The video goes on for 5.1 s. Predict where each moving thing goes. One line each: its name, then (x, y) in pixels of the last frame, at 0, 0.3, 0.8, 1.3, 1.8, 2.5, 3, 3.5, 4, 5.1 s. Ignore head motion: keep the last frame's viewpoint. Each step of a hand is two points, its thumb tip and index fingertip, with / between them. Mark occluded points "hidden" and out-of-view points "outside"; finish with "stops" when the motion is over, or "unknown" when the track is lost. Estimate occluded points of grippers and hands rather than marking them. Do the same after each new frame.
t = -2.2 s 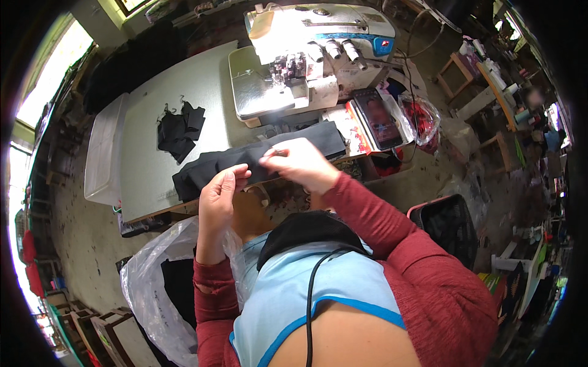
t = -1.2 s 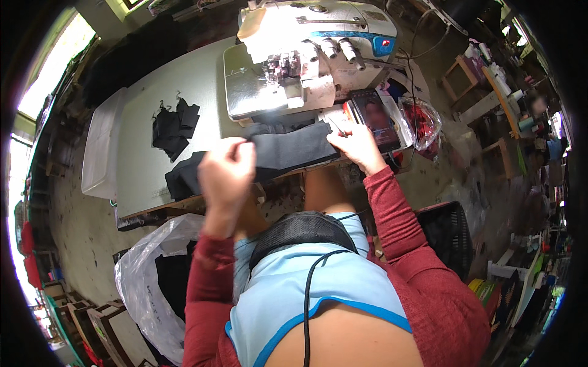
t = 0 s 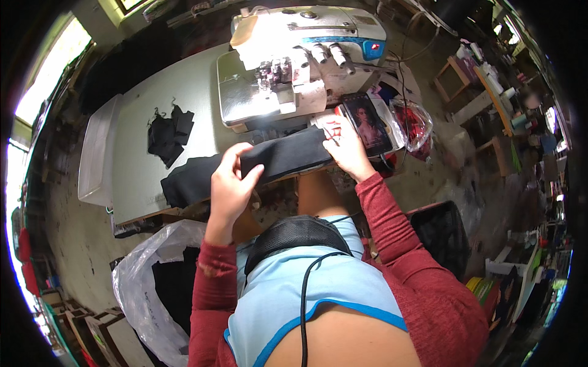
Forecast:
small thread snips: (332, 137) (333, 138) (289, 99) (284, 124) (273, 136) (256, 95) (301, 131) (251, 173) (248, 166) (332, 132)
black fabric strip: (285, 154) (293, 172) (268, 118) (260, 112) (236, 71) (183, 106) (174, 131) stops
black fabric strip: hidden hidden hidden hidden hidden hidden (231, 169) (242, 164) (247, 162) (281, 156)
left hand: (259, 169)/(254, 157) (247, 194)/(257, 187) (264, 126)/(263, 109) (267, 123)/(260, 102) (236, 80)/(235, 74) (165, 95)/(163, 83) (169, 193)/(164, 186) (199, 185)/(191, 180) (224, 162)/(231, 160) (244, 162)/(234, 168)
right hand: (327, 144)/(326, 125) (334, 146)/(322, 136) (277, 113)/(283, 113) (281, 126)/(276, 102) (268, 139)/(271, 114) (254, 99)/(254, 92) (294, 135)/(297, 123) (242, 178)/(243, 167) (248, 173)/(251, 171) (326, 138)/(333, 140)

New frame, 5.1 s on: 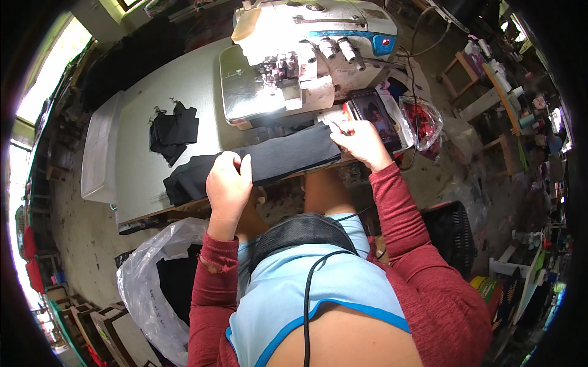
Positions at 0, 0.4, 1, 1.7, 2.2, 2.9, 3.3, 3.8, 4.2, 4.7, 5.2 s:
small thread snips: (340, 129) (340, 133) (288, 96) (287, 119) (279, 127) (262, 87) (309, 131) (306, 139) (277, 153) (258, 165) (338, 129)
black fabric strip: (287, 152) (302, 167) (262, 110) (264, 109) (237, 65) (211, 92) (181, 120) stops
black fabric strip: hidden hidden hidden hidden hidden hidden (234, 169) (238, 168) (242, 168) (236, 169) (282, 154)
left hand: (249, 160)/(239, 166) (272, 200)/(276, 188) (248, 109)/(246, 91) (273, 124)/(264, 99) (246, 80)/(242, 74) (200, 98)/(194, 78) (158, 166)/(156, 167) (182, 188)/(178, 195) (186, 183)/(183, 188) (233, 175)/(242, 172) (221, 165)/(229, 164)
right hand: (334, 135)/(341, 137) (338, 139)/(332, 125) (277, 107)/(280, 109) (285, 121)/(280, 97) (275, 130)/(280, 106) (260, 87)/(263, 83) (301, 135)/(305, 121) (296, 143)/(300, 128) (262, 162)/(267, 147) (244, 173)/(244, 176) (331, 138)/(332, 140)

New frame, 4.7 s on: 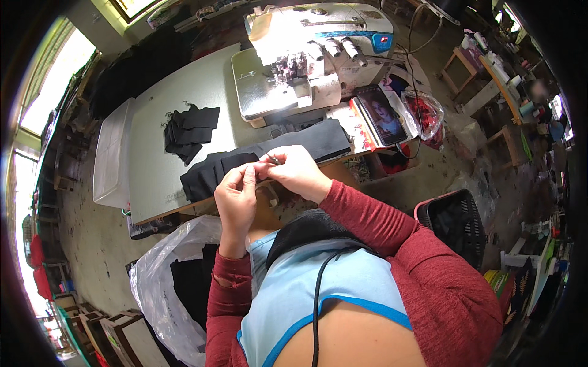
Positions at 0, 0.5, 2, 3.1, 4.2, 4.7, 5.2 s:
small thread snips: (273, 159) (346, 124) (349, 129) (297, 104) (272, 83) (304, 133) (284, 149)
black fabric strip: (253, 163) (295, 150) (324, 163) (279, 109) (232, 98) (193, 118) (193, 118)
left hand: (250, 168)/(258, 165) (237, 160)/(245, 159) (295, 198)/(300, 191) (283, 121)/(276, 99) (216, 89)/(210, 79) (188, 173)/(184, 171) (198, 183)/(191, 184)
right hand: (260, 167)/(260, 170) (340, 133)/(341, 135) (354, 138)/(340, 126) (296, 114)/(295, 98) (270, 87)/(270, 79) (297, 140)/(300, 128) (268, 157)/(275, 145)

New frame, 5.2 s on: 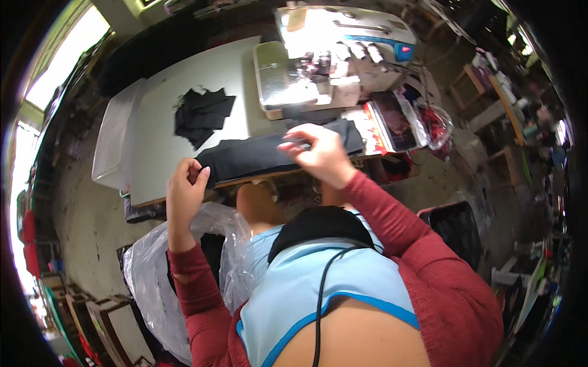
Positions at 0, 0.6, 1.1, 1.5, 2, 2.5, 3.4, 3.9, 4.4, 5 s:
small thread snips: (300, 143) (282, 147) (360, 129) (361, 129) (362, 132) (322, 92) (316, 112) (307, 119) (291, 77) (290, 126)
black fabric strip: (266, 154) (270, 154) (307, 146) (313, 146) (328, 160) (264, 98) (292, 100) (266, 61) (256, 96) (208, 107)
left hand: (207, 169)/(199, 169) (246, 144)/(253, 145) (252, 145)/(253, 150) (282, 146)/(269, 151) (298, 196)/(303, 187) (210, 96)/(215, 84) (301, 113)/(296, 89) (265, 62)/(260, 63) (240, 73)/(245, 73) (195, 162)/(188, 163)
right hand: (283, 150)/(290, 138) (282, 150)/(283, 146) (352, 132)/(359, 136) (353, 133)/(359, 135) (357, 136)/(353, 121) (319, 105)/(317, 104) (316, 113)/(312, 92) (301, 121)/(306, 99) (292, 81)/(293, 74) (274, 132)/(281, 117)

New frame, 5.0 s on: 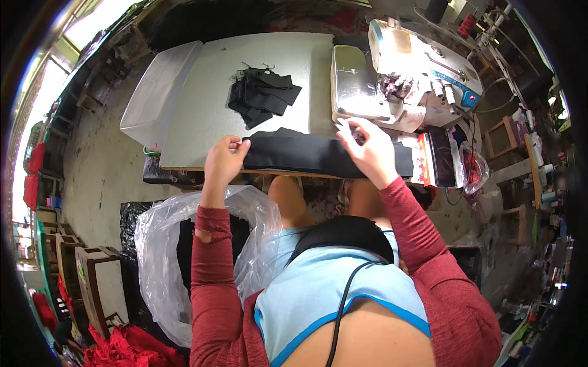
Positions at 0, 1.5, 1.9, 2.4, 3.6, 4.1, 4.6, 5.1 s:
small thread snips: (354, 134) (319, 142) (409, 153) (406, 153) (390, 112) (374, 133) (376, 126) (365, 93)
black fabric strip: (308, 154) (303, 152) (354, 159) (359, 156) (359, 120) (354, 111) (317, 62) (307, 71)
left hand: (242, 141)/(233, 140) (248, 151)/(242, 150) (285, 141)/(278, 141) (345, 151)/(332, 140) (362, 131)/(368, 110) (363, 123)/(365, 102) (325, 60)/(319, 55) (303, 59)/(298, 44)
right hand: (338, 136)/(346, 123) (312, 149)/(314, 156) (403, 157)/(405, 159) (399, 156)/(404, 149) (381, 119)/(383, 117) (376, 136)/(374, 111) (371, 127)/(376, 112) (364, 94)/(366, 87)

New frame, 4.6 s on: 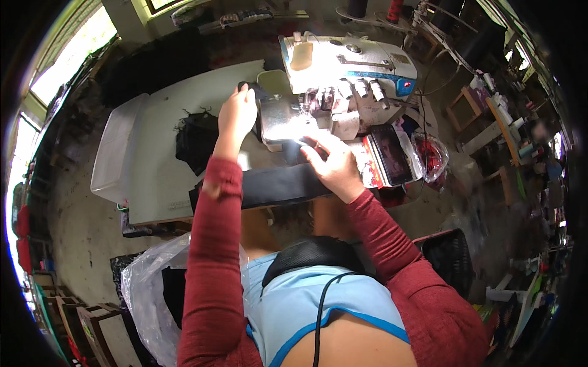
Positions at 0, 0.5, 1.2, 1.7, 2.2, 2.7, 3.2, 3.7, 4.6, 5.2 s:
small thread snips: (311, 147) (295, 116) (215, 189) (216, 188) (299, 169) (361, 161) (357, 165) (360, 164) (319, 132) (308, 154)
black fabric strip: (251, 94) (237, 108) (208, 132) stops
black fabric strip: hidden hidden (270, 183) (273, 182) (270, 184) (310, 176) (313, 176) (330, 190) (298, 132) (271, 90)
left hand: (252, 92)/(248, 88) (223, 102)/(219, 87) (204, 200)/(204, 198) (205, 201)/(204, 200) (186, 202)/(185, 204) (240, 181)/(236, 184) (286, 176)/(269, 169) (291, 219)/(303, 213) (302, 153)/(299, 128) (273, 102)/(271, 92)
right hand: (305, 150)/(308, 132) (293, 118)/(294, 110) (207, 200)/(213, 199) (210, 197)/(214, 201) (292, 177)/(295, 181) (356, 168)/(359, 168) (350, 167)/(354, 160) (356, 171)/(350, 160) (318, 142)/(319, 127) (310, 156)/(311, 134)

